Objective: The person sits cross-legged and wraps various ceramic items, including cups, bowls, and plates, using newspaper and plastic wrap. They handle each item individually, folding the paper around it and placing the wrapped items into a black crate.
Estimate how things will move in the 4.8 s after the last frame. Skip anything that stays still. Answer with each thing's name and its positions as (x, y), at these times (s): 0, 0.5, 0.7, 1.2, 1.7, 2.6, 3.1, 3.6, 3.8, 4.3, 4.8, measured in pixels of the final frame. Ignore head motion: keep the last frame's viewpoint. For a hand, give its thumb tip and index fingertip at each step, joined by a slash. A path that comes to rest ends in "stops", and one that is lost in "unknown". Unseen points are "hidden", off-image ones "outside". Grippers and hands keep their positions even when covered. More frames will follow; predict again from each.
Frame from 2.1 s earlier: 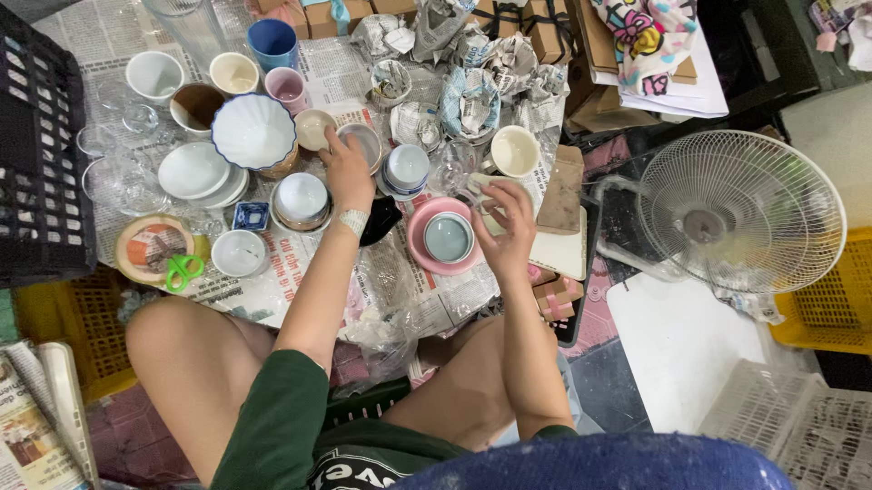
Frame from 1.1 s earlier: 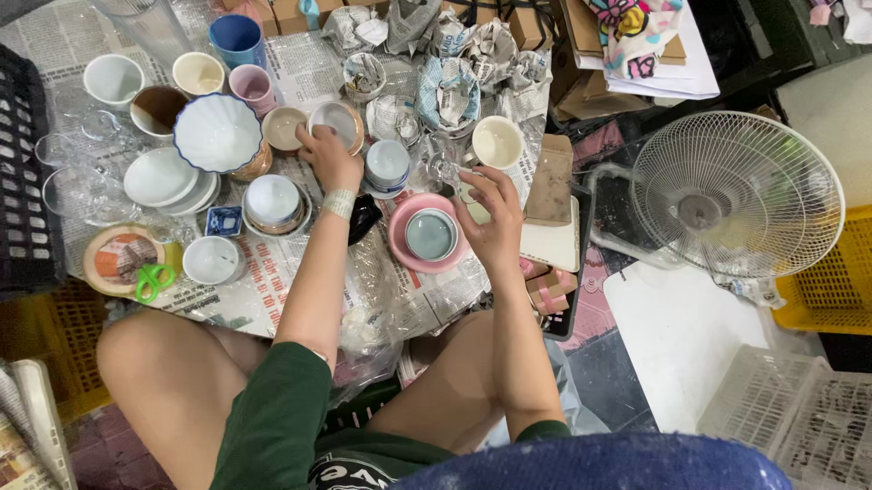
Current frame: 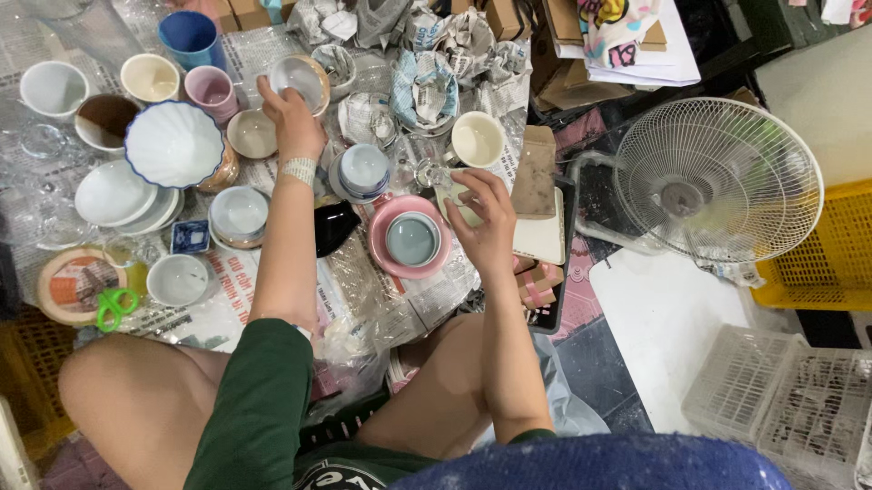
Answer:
stack of brown and white cups: (300, 84) (279, 65) (281, 65) (272, 73) stops
small clear glass: (432, 176) (446, 174) (442, 171) (297, 191) (284, 150) hidden hidden (298, 201) stops
small white cup with blue stripes: hidden hidden hidden hidden hidden hidden (293, 266) (291, 291) (307, 291) (302, 298) (323, 276)
small blue and white newspaper piece: (334, 68) (334, 68) (334, 68) (334, 68) (334, 68) (364, 32) (289, 269) (289, 294) (305, 294) (296, 288) (287, 285)
left hand: (315, 119)/(291, 94) (287, 93)/(272, 69) (304, 110)/(283, 78) (284, 250)/(261, 223) (282, 277)/(260, 243) (293, 274)/(277, 248) (302, 278)/(303, 239) (287, 293)/(273, 280) (297, 297)/(284, 291) (278, 288)/(288, 269) (262, 280)/(279, 264)
right hand: (446, 200)/(454, 174) (462, 197)/(471, 170) (452, 193)/(463, 164) (304, 202)/(312, 182) (292, 147)/(301, 127) (360, 56)/(363, 49) (329, 298)/(329, 292) (304, 317)/(307, 282) (323, 303)/(319, 277) (322, 294)/(321, 260) (342, 260)/(330, 254)

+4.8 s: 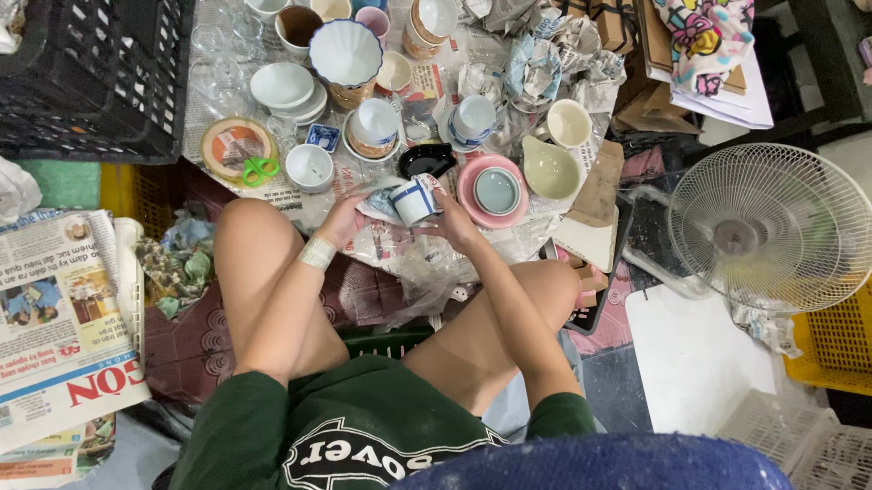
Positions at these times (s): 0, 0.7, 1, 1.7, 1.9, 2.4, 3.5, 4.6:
small white cup with blue stripes: (414, 203) (410, 206) (402, 209) (428, 202) (429, 200) (432, 215) hidden (433, 150)
small blue and white newspaper piece: (384, 201) (383, 200) (383, 207) (402, 203) (405, 207) (408, 212) (408, 212) (352, 260)
black ceramic dish: (426, 161) (426, 161) (426, 161) (426, 161) (426, 161) (420, 162) (415, 100) (437, 90)
left hand: (365, 191)/(380, 184) (374, 196)/(383, 188) (373, 195)/(380, 190) (385, 197)/(381, 193) (388, 225)/(389, 185) (406, 204)/(408, 194) (422, 135)/(421, 137) (337, 228)/(334, 208)
right hand: (437, 190)/(423, 188) (403, 222)/(433, 181) (397, 223)/(413, 190) (424, 222)/(435, 207) (425, 220)/(437, 209) (423, 235)/(437, 220) (423, 233)/(428, 219) (442, 166)/(456, 168)

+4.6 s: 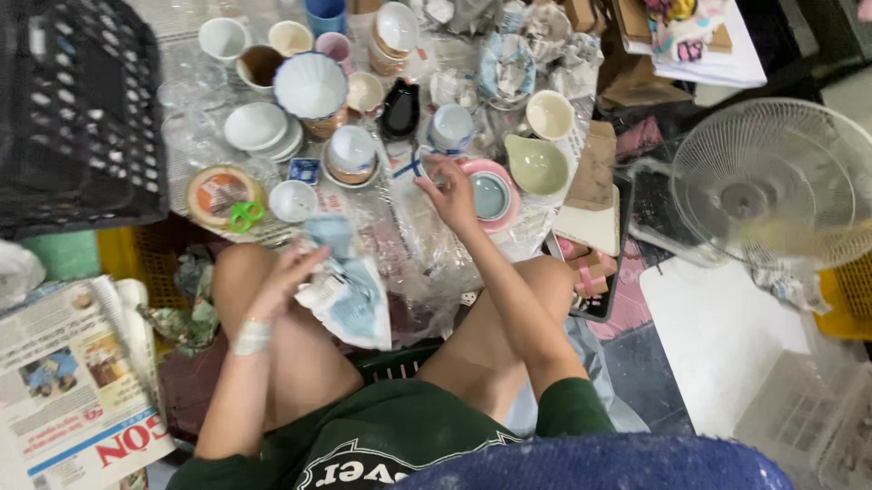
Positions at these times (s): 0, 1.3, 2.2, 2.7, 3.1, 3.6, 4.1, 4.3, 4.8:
small blue and white newspaper piece: (341, 283) outside hidden hidden hidden hidden hidden hidden hidden
crumpled grey newspaper sheet: (452, 88) (452, 88) (464, 99) (469, 46) (442, 175) (403, 209) (388, 220) stops
left hand: (322, 254)/(319, 234) outside (423, 202)/(433, 180) (423, 193)/(429, 172) (425, 195)/(412, 154) (380, 210)/(373, 198) (368, 238)/(363, 234) (356, 228)/(352, 217) (362, 229)/(359, 227)
right hand: (418, 181)/(433, 182) (457, 151)/(460, 142) (478, 97)/(473, 80) (492, 49)/(501, 40) (460, 177)/(467, 183) (405, 254)/(416, 242) (410, 238)/(421, 211) (414, 239)/(415, 216) (422, 245)/(417, 225)

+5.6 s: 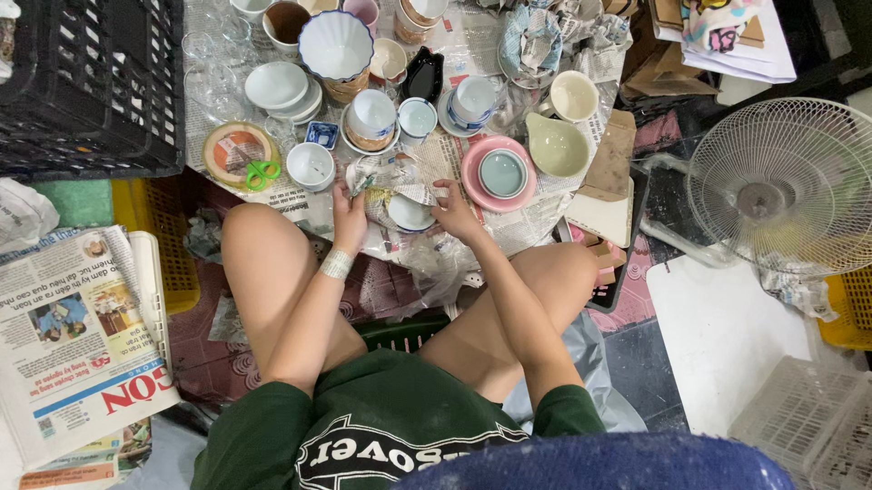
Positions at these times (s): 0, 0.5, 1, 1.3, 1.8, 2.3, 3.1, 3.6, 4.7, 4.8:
small white dish with dark rim: (410, 211) (427, 204) (427, 199) (427, 203) (430, 196) (422, 200) (425, 201) (415, 203) stops
crumpled grey newspaper sheet: (390, 185) (361, 148) outside (15, 39) (6, 30) outside outside outside hidden hidden
left hand: (362, 191)/(353, 180) (350, 179)/(339, 151) outside (2, 74)/outside (17, 71)/outside outside (0, 53)/outside (41, 84)/outside unknown
right hand: (432, 211)/(435, 186) (443, 207)/(441, 190) (450, 200)/(451, 182) (450, 200)/(451, 184) (451, 200)/(452, 185) (441, 205)/(442, 193) (442, 207)/(445, 194) (434, 211)/(438, 195) (431, 218)/(428, 200) (433, 211)/(430, 194)

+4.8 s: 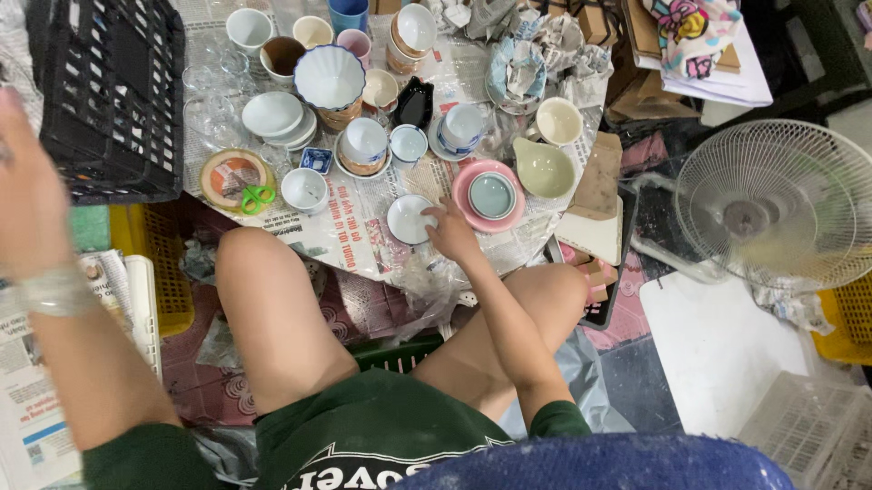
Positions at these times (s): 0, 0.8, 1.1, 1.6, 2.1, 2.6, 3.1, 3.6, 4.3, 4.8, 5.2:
large blue and white newspaper sheet: (515, 72) (515, 72) (524, 66) (529, 64) (497, 132) (393, 229) (390, 228) (368, 219) (413, 233) (414, 234) (427, 222)
brown wooden bowl: hidden hidden hidden hidden hidden hidden hidden hidden (391, 244) (409, 231) (400, 219)
left hand: (109, 135)/(44, 99) (405, 214)/(402, 195) (408, 220)/(408, 207) (405, 220)/(405, 209) (396, 224)/(395, 210) (378, 245)/(369, 223) (373, 241)/(370, 230) (362, 239)/(352, 221) (384, 255)/(381, 225) (378, 239)/(380, 235) (398, 236)/(395, 234)
right hand: (428, 229)/(425, 212) (545, 108)/(547, 100) (537, 93)/(534, 100) (538, 93)/(541, 91) (518, 161)/(526, 148) (416, 242)/(435, 212) (444, 218)/(444, 208) (456, 247)/(447, 241) (435, 237)/(440, 217) (443, 235)/(442, 222) (447, 230)/(450, 216)

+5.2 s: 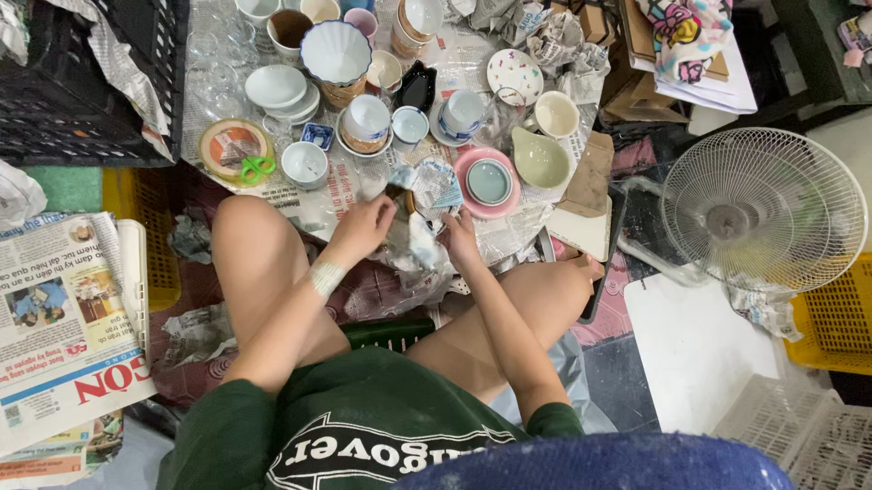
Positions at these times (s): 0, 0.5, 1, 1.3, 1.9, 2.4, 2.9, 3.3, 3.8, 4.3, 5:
small white dish with dark rim: (415, 205) (415, 205) (415, 205) (415, 205) (415, 205) (415, 205) (415, 205) (415, 205) (415, 205) (415, 209) (451, 195)
large blue and white newspaper sheet: (426, 204) (410, 201) (439, 175) (480, 175) (473, 176) outside outside outside outside hidden hidden
brown wooden bowl: (401, 199) (370, 195) (347, 178) (335, 196) (355, 195) (369, 201) (367, 190) (366, 186) (348, 221) (354, 193) (406, 172)
left hand: (398, 215)/(394, 213) (390, 201)/(370, 183) (321, 181)/(313, 163) (318, 210)/(315, 195) (349, 213)/(336, 198) (353, 208)/(346, 201) (356, 210)/(348, 196) (352, 212)/(345, 197) (342, 218)/(334, 205) (337, 213)/(336, 199) (378, 183)/(377, 171)
right hand: (445, 215)/(449, 201) (440, 212)/(443, 218) (480, 193)/(477, 201) (505, 197)/(505, 198) (496, 201)/(502, 188) (378, 35)/(385, 5) (24, 41)/(45, 35) (21, 35)/(57, 52) (289, 148)/(277, 112) (422, 223)/(438, 220) (467, 206)/(455, 201)

